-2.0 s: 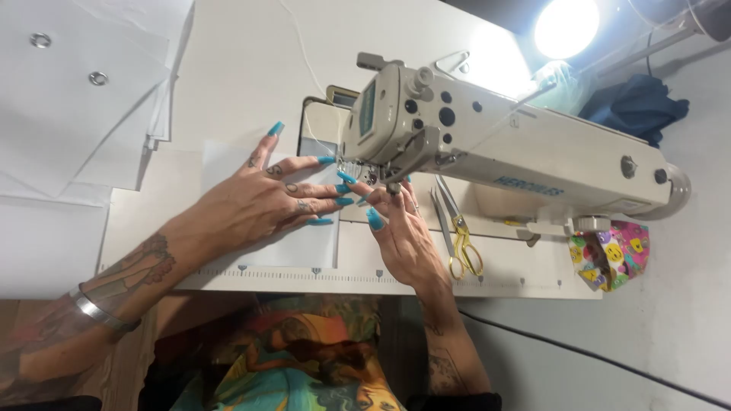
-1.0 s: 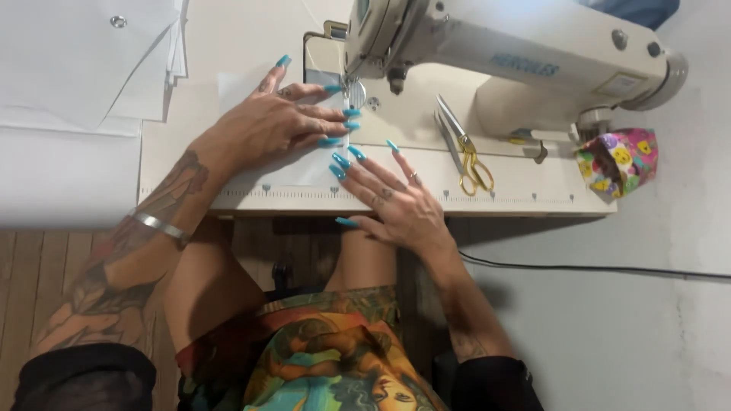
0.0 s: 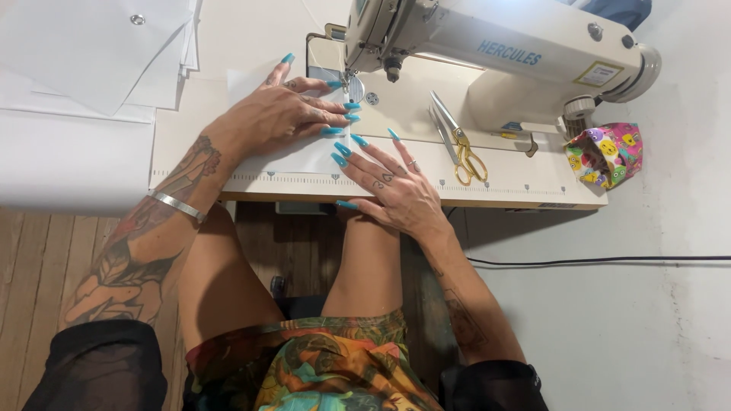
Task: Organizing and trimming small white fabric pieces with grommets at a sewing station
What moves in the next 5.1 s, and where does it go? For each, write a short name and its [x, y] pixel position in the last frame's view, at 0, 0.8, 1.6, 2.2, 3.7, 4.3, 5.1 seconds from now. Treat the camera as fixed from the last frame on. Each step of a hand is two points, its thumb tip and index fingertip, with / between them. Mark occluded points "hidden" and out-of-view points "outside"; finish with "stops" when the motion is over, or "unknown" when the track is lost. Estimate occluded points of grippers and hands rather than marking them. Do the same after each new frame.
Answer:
white fabric square with two grommets: [288, 122] [287, 116] [290, 109] [295, 110] [302, 106] [298, 105] [294, 108]
left hand: [331, 129]/[353, 120] [334, 124]/[353, 117] [328, 98]/[328, 78] [348, 101]/[342, 102] [354, 142]/[367, 114] [351, 152]/[360, 128] [344, 150]/[354, 126]
right hand: [350, 200]/[342, 164] [353, 199]/[343, 161] [349, 200]/[346, 154] [352, 200]/[351, 151] [352, 211]/[355, 166] [523, 138]/[534, 123] [510, 146]/[510, 142]

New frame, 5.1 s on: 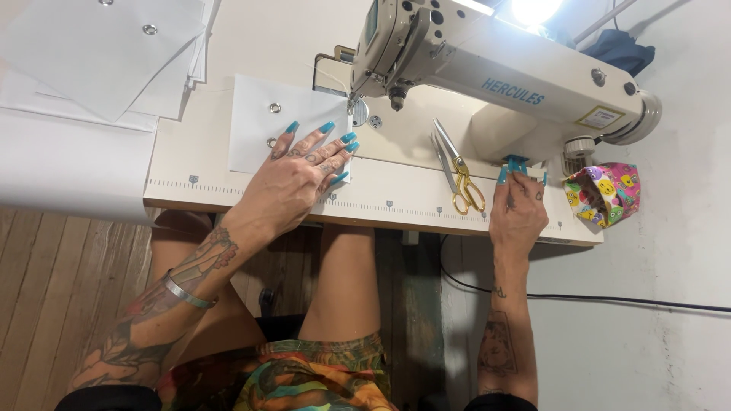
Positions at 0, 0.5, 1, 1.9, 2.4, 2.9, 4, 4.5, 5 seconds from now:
white fabric square with two grommets: [291, 129] [291, 129] [289, 126] [289, 123] [290, 119] [288, 106] [295, 108] [288, 110] [282, 99]
left hand: [337, 175]/[350, 150] [341, 176]/[352, 150] [327, 173]/[344, 152] [326, 176]/[351, 149] [322, 172]/[345, 148] [325, 161]/[338, 139] [307, 106]/[302, 121] [332, 82]/[344, 32] [326, 79]/[331, 81]
right hand: [505, 181]/[506, 176] [512, 182]/[528, 161] [317, 208]/[336, 173] [312, 205]/[336, 177] [317, 205]/[337, 177] [319, 207]/[339, 171] [330, 191]/[341, 157] [347, 194]/[356, 158] [459, 203]/[471, 187]

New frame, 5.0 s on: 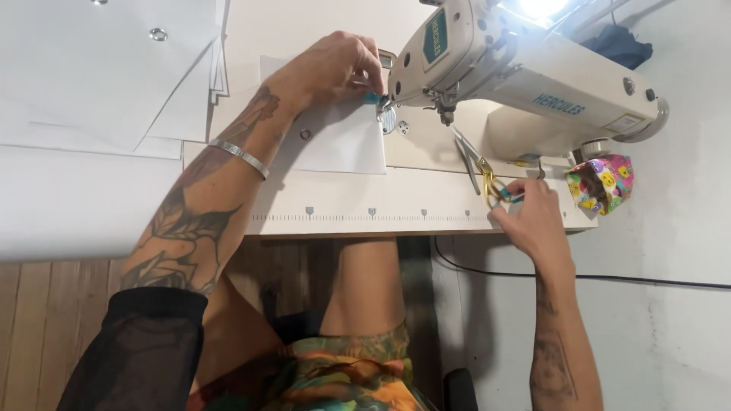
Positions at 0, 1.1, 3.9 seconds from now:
gold-handled scissors: [485, 171] [362, 195] [357, 140]
left hand: [373, 94]/[381, 97] [369, 90]/[387, 86] [321, 87]/[321, 88]
right hand: [500, 211]/[508, 193] [380, 200]/[348, 240] [339, 142]/[325, 176]

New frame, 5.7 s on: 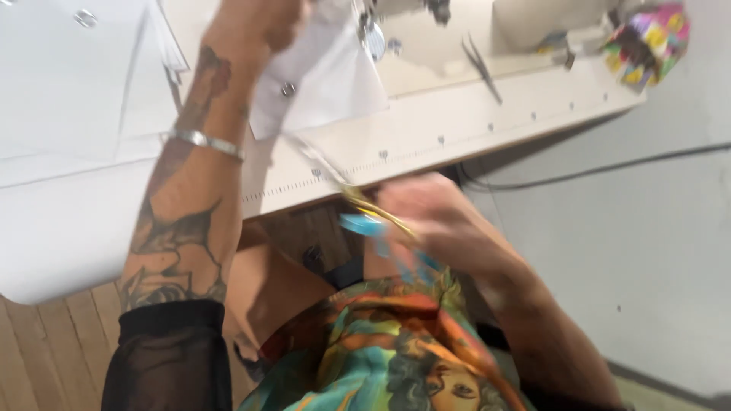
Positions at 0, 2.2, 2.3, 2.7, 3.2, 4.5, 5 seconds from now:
gold-handled scissors: [348, 191] [553, 65] [554, 69] [541, 72] stops
left hand: [292, 15]/[299, 25] [363, 134]/[391, 97] [388, 154]/[407, 113] [395, 154]/[404, 109] [349, 58]/[349, 18] [332, 42]/[350, 11] [329, 38]/[351, 11]
right hand: [380, 217]/[395, 240] [600, 84]/[599, 80] [599, 82]/[597, 83] [611, 67]/[607, 60] [391, 146]/[405, 80] [377, 168]/[374, 113] [377, 171]/[373, 113]

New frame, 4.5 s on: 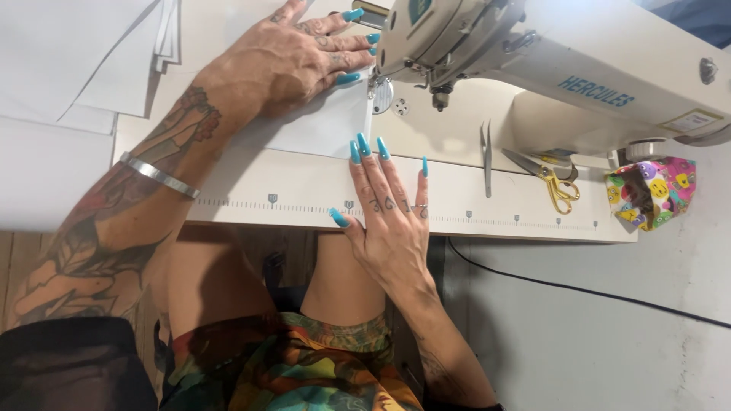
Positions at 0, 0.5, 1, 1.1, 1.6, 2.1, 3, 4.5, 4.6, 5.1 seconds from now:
white fabric square with two grommets: [303, 89] [302, 88] [297, 70] [297, 61] [298, 44] [305, 39] [304, 31] [275, 21] stops
white fabric square with two grommets: [51, 46] [51, 46] [51, 46] [51, 46] [51, 46] [51, 46] [51, 46] [51, 46] [36, 34] [145, 166]
left hand: [343, 78]/[373, 56] [341, 74]/[373, 56] [342, 60]/[371, 37] [342, 56]/[372, 32] [340, 65]/[372, 52] [341, 57]/[371, 47] [333, 44]/[370, 37] [61, 88]/outside [52, 80]/outside [96, 227]/[107, 318]
right hand: [336, 216]/[354, 162] [334, 219]/[354, 161] [337, 202]/[355, 143] [340, 195]/[357, 139] [338, 183]/[355, 127] [380, 204]/[396, 155] [373, 206]/[395, 156] [542, 285]/[572, 256] [523, 315]/[557, 274] [389, 358]/[445, 304]

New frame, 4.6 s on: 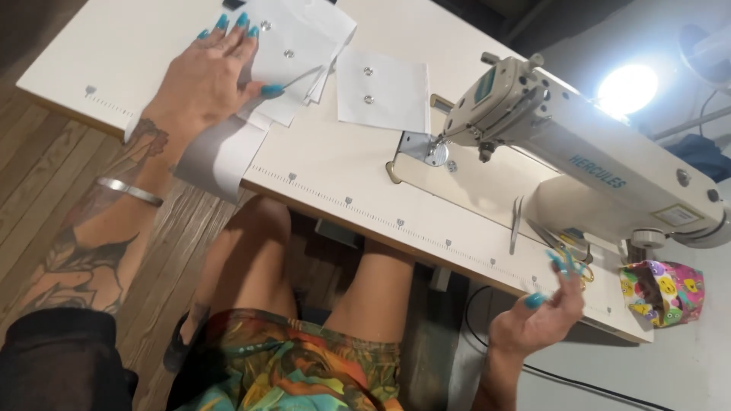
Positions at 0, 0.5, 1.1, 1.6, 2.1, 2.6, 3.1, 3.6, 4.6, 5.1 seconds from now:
white fabric square with two grommets: [268, 59] [325, 122] [352, 204] [359, 209] [359, 213] [410, 269] [373, 215] [399, 298] [398, 296] [397, 288]
left hand: [269, 82]/[254, 38] [298, 141]/[275, 198] [319, 227]/[351, 229] [342, 225]/[344, 217] [347, 239]/[347, 248] [396, 244]/[391, 237] [397, 249]/[405, 248] [399, 245]/[411, 233] [398, 272]/[408, 275] [369, 271]/[398, 257]
right hand: [536, 297]/[565, 274] [423, 315]/[475, 279] [388, 259]/[395, 245] [407, 247]/[402, 251] [402, 246]/[398, 238] [441, 258]/[447, 238] [427, 235]/[426, 211] [441, 262]/[445, 247] [438, 297]/[444, 300] [444, 288]/[457, 286]

